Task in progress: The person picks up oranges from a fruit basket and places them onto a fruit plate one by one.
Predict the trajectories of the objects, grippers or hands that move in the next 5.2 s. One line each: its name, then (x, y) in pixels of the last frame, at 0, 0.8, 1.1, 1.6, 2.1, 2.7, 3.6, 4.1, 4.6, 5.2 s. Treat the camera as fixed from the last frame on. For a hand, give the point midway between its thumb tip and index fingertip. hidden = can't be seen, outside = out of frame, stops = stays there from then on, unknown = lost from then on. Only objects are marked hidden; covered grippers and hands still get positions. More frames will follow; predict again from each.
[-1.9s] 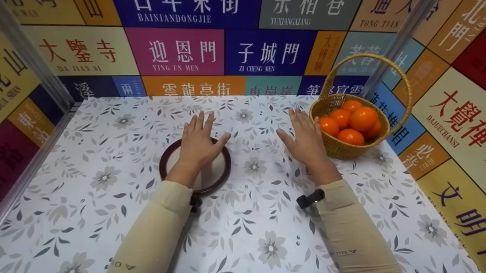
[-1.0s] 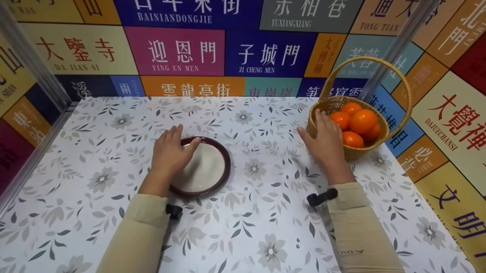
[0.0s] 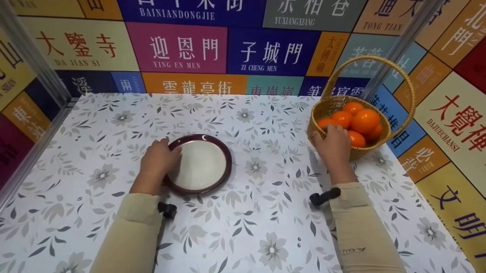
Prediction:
wicker basket with handle: (351, 127) (351, 126) (351, 126) (347, 127) (342, 127) (336, 129) (320, 131) (309, 131) (299, 131) (293, 132)
orange: (365, 121) (365, 121) (365, 121) (362, 123) (358, 123) (352, 124) (336, 125) (324, 125) (314, 124) (308, 123)
orange: (353, 140) (353, 140) (353, 140) (350, 142) (348, 143) (341, 144) (328, 146) (319, 145) (311, 146) (306, 145)
orange: (327, 128) (327, 128) (327, 128) (324, 129) (320, 130) (314, 133) (299, 137) (290, 139) (282, 142) (278, 143)
left hand: (178, 140) (171, 148) stops
right hand: (324, 128) (326, 129) (326, 129) (322, 132) (320, 136) (314, 139) (301, 147) (293, 150) (286, 151) (284, 152)

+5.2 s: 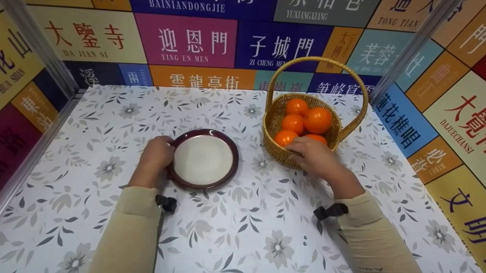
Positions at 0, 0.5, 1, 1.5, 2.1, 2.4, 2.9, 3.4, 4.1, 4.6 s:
wicker basket with handle: (302, 129) (295, 128) stops
orange: (318, 121) (311, 119) (307, 118) (307, 118) (307, 118) (307, 118) (306, 118) (305, 118) (305, 119) (301, 118)
orange: (314, 143) (309, 143) (306, 142) stops
right hand: (292, 150) (289, 151) (287, 153) (287, 153) (296, 128) (299, 112) (301, 110) (303, 111) (304, 112) (298, 111)

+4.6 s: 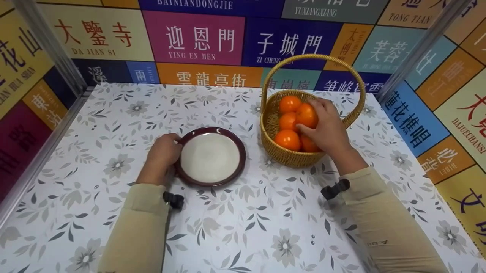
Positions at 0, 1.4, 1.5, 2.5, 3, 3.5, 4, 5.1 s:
orange: (309, 116) (239, 129) (231, 131) (205, 148) (205, 152) (209, 151) (205, 153) (199, 159)
right hand: (307, 109) (236, 125) (229, 126) (204, 143) (204, 146) (210, 145) (209, 147) (208, 149)

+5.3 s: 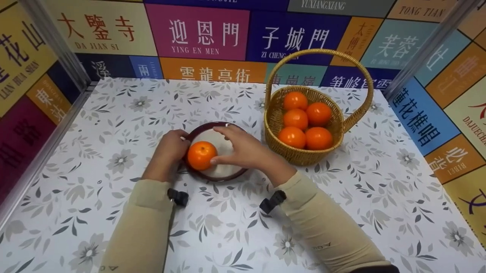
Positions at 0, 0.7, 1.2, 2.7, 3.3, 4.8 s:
orange: (318, 139) (318, 139) (318, 139) (317, 137) (318, 134) (273, 123)
right hand: (218, 141) (265, 118) (303, 119) (312, 136) (314, 131) (273, 116)

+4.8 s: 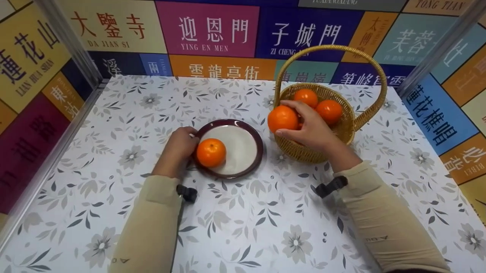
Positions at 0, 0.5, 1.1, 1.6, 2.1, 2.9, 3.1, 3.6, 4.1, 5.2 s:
orange: (283, 121) (256, 129) (242, 136) (242, 141) (240, 143) (241, 144) (241, 144) (248, 147) stops
right hand: (283, 114) (256, 122) (240, 130) (240, 136) (238, 138) (238, 139) (238, 139) (240, 138) (253, 133) (292, 125)

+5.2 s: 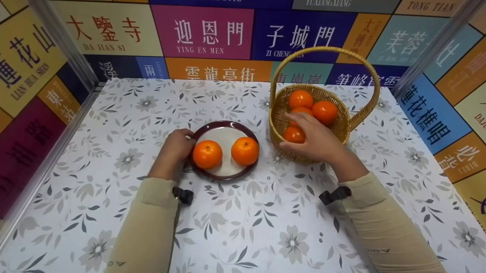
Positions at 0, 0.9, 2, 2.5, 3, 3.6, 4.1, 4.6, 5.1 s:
orange: (296, 136) (296, 136) (295, 135) (295, 136) (297, 135) (298, 132) (298, 121) (287, 114) (272, 113)
right hand: (287, 126) (299, 126) (297, 127) (297, 128) (299, 128) (300, 123) (300, 112) (291, 105) (276, 104)

